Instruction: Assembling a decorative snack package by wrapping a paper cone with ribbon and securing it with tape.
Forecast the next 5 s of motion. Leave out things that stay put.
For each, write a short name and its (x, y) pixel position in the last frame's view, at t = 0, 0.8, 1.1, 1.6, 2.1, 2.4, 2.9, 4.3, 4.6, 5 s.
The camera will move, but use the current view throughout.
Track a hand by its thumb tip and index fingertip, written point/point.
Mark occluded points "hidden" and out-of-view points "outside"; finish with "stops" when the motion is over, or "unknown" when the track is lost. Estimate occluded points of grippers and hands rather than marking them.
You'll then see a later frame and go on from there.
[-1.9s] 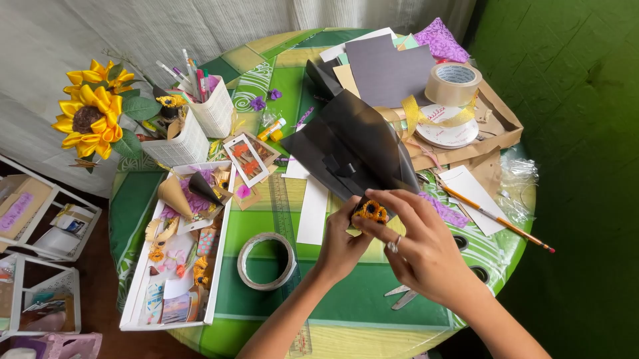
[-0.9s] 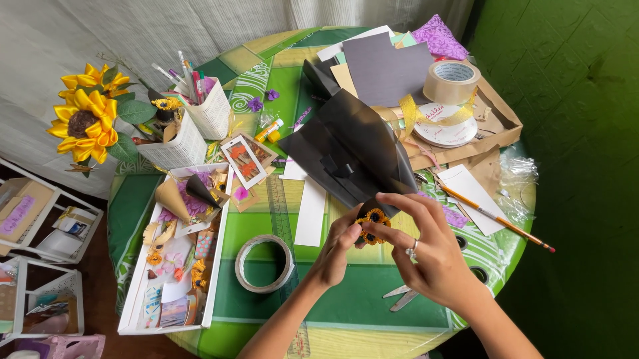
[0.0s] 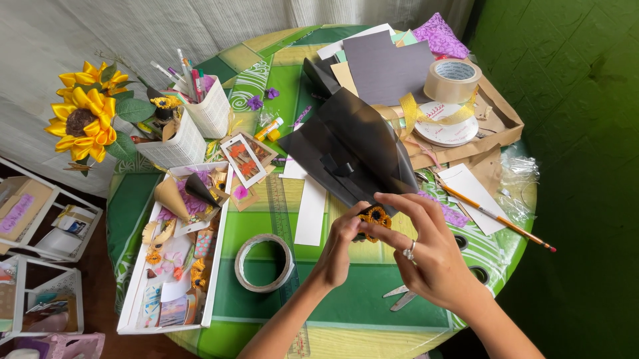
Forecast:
mini sunflower bouquet in black paper cone: (372, 222) (364, 215) (364, 214) (368, 210) (378, 226) (374, 226) (363, 224) (362, 229) (359, 236) (348, 205)
left hand: (358, 219)/(382, 220) (362, 218)/(374, 219) (355, 214)/(370, 235) (372, 229)/(385, 203) (374, 249)/(386, 223) (370, 242)/(385, 219) (354, 240)/(379, 221) (387, 227)/(372, 227) (388, 227)/(365, 232) (366, 222)/(365, 199)
right hand: (415, 242)/(366, 226) (408, 243)/(371, 225) (407, 236)/(370, 226) (421, 237)/(388, 226) (424, 232)/(380, 224) (422, 229)/(376, 224) (423, 240)/(386, 227) (401, 229)/(416, 224) (400, 226)/(393, 221) (388, 224)/(393, 223)

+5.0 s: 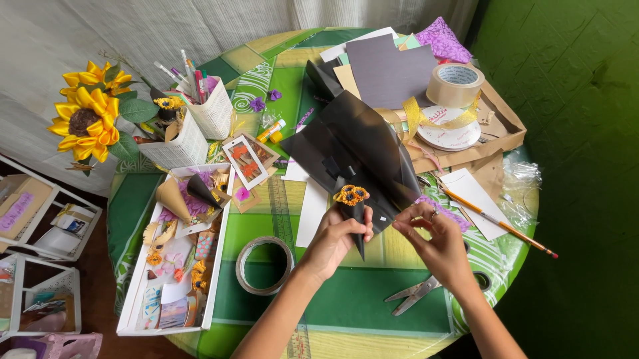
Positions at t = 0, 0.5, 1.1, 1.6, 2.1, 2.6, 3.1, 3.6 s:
mini sunflower bouquet in black paper cone: (352, 207) (359, 207) (353, 199) (373, 224) (333, 202) (327, 205) (336, 196) (347, 192)
left hand: (370, 224)/(369, 201) (378, 222)/(381, 210) (376, 219)/(381, 203) (412, 230)/(385, 241) (367, 220)/(355, 201) (365, 213)/(344, 223) (368, 214)/(354, 198) (358, 210)/(348, 189)
right hand: (392, 227)/(397, 225) (389, 249)/(397, 247) (392, 240)/(389, 237) (439, 223)/(430, 218) (417, 231)/(406, 227) (401, 236)/(394, 230) (329, 225)/(328, 212) (337, 219)/(347, 218)

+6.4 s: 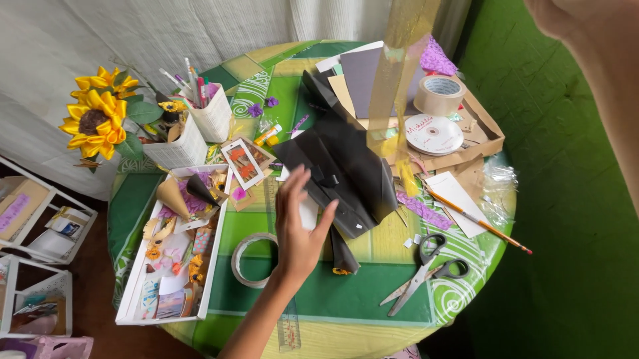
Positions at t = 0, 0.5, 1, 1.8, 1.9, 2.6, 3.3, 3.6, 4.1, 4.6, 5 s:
gold mesh ribbon: (397, 75) (420, 114) (372, 144) (354, 182) (354, 183) (357, 190) (386, 214) (393, 214) (401, 217) stops
black-handled scissors: (421, 276) (421, 276) (421, 276) (421, 280) (423, 279) (440, 279) (420, 317) (406, 314) (406, 306) stops
left hand: (334, 200)/(308, 172) (386, 195)/(384, 186) (362, 201)/(368, 198) (353, 208)/(360, 209) (355, 208)/(361, 207) (357, 209)/(343, 175) (386, 238)/(388, 221) (394, 248)/(394, 215) (400, 254)/(394, 214) stops

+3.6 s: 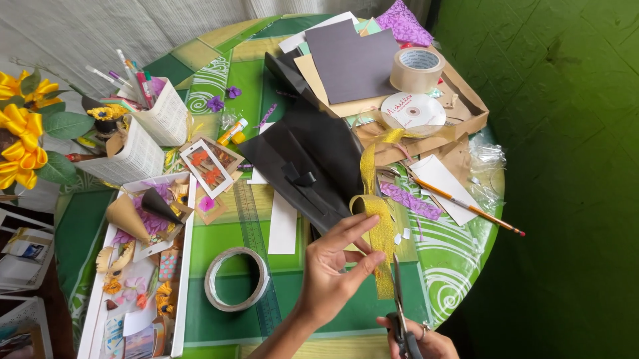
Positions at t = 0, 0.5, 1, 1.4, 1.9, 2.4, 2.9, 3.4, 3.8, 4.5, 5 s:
gold mesh ribbon: (378, 221) (387, 224) (386, 225) (386, 226) (384, 226) (372, 231) (367, 224) (368, 222) (362, 219) (369, 221) (367, 222)
black-handled scissors: (400, 315) (400, 307) (399, 304) (399, 304) (397, 303) (394, 312) (392, 318) (392, 315) stops
left hand: (383, 257)/(379, 220) (390, 263)/(379, 218) (390, 264)/(379, 221) (390, 264)/(380, 221) (388, 263)/(375, 217) (377, 252)/(373, 215) (374, 265)/(371, 205) (376, 268)/(368, 201) (366, 255)/(360, 202) (377, 266)/(364, 203) (375, 265)/(361, 201)

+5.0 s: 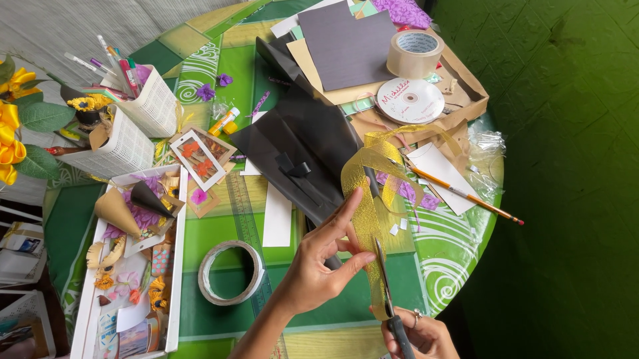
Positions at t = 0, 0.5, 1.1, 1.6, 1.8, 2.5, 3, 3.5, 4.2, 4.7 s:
gold mesh ribbon: (364, 213) (370, 215) (372, 217) (363, 209) (364, 210) (372, 217) (380, 221) (386, 224) (375, 222) (380, 222)
black-handled scissors: (389, 303) (394, 304) (392, 298) (388, 299) (389, 302) (390, 297) (396, 294) (399, 290) (391, 298) (395, 296)
left hand: (372, 258)/(358, 192) (378, 263)/(364, 197) (379, 266)/(368, 199) (367, 246)/(356, 194) (370, 249)/(357, 196) (376, 258)/(362, 202) (384, 268)/(375, 210) (389, 274)/(384, 213) (374, 249)/(371, 208) (381, 262)/(374, 209)
right hand: (391, 347)/(373, 307) (388, 343)/(371, 315) (385, 335)/(374, 300) (388, 337)/(377, 303) (389, 341)/(376, 305) (386, 334)/(375, 300) (383, 331)/(374, 297) (389, 329)/(374, 294) (387, 332)/(372, 303) (383, 335)/(374, 301)

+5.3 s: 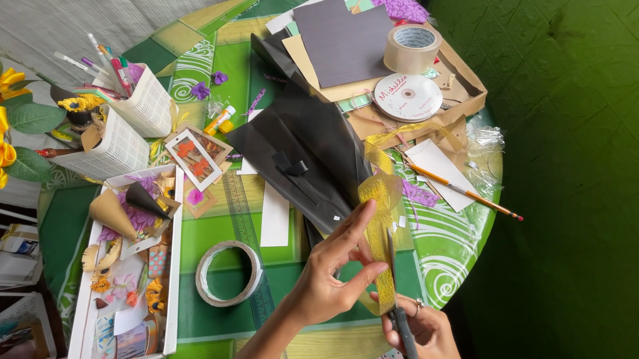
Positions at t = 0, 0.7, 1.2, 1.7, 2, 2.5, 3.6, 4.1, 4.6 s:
gold mesh ribbon: (378, 221) (377, 225) (373, 221) (374, 220) (380, 222) (387, 222) (382, 220) (358, 211) (354, 214)
black-handled scissors: (394, 293) (393, 292) (392, 295) (392, 291) (395, 290) (399, 284) (399, 282) (416, 303) (405, 244)
left hand: (382, 267)/(374, 207) (376, 260)/(370, 207) (376, 253)/(365, 206) (378, 255)/(364, 204) (383, 260)/(371, 210) (390, 265)/(382, 216) (393, 268)/(390, 216) (352, 228)/(337, 179) (346, 225)/(335, 177)
right hand: (384, 331)/(374, 295) (388, 327)/(377, 300) (384, 333)/(369, 296) (382, 330)/(372, 293) (384, 328)/(370, 292) (382, 315)/(378, 310) (383, 318)/(392, 331) (422, 349)/(392, 322) (381, 273)/(388, 259)

